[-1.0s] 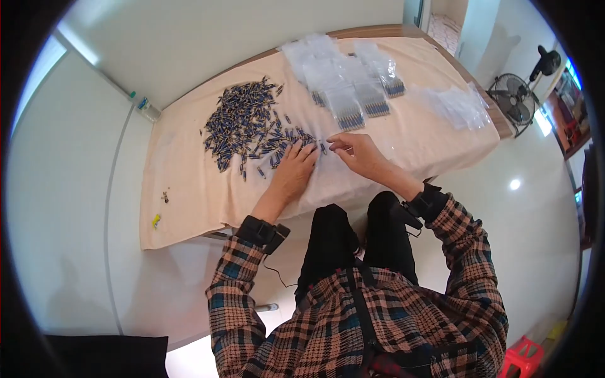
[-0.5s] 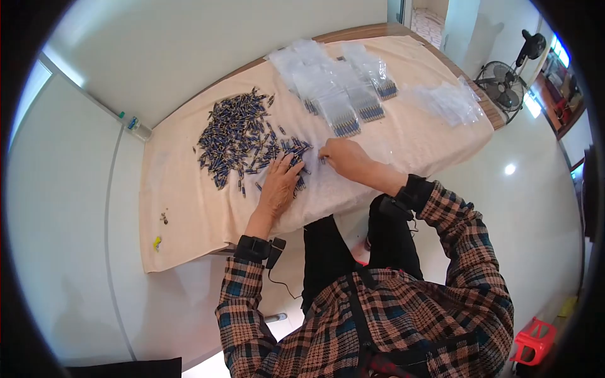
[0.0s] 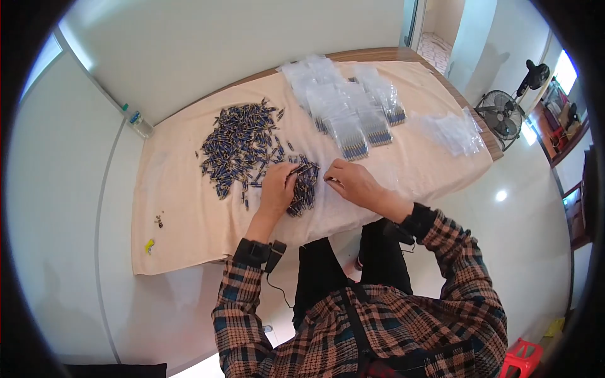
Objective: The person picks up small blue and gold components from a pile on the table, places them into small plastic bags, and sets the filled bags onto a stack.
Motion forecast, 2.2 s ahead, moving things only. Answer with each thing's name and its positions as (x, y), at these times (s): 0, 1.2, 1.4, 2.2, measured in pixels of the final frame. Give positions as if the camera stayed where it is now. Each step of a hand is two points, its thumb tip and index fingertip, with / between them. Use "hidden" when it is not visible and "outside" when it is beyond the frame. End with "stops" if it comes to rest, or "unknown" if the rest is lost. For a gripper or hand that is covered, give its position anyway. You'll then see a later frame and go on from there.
small bunch of blue and gold components: (300, 169) (322, 184) (324, 188) (326, 197)
left hand: (298, 178)/(300, 168) (318, 182)/(318, 181) (319, 182)/(320, 182) (318, 195)/(320, 188)

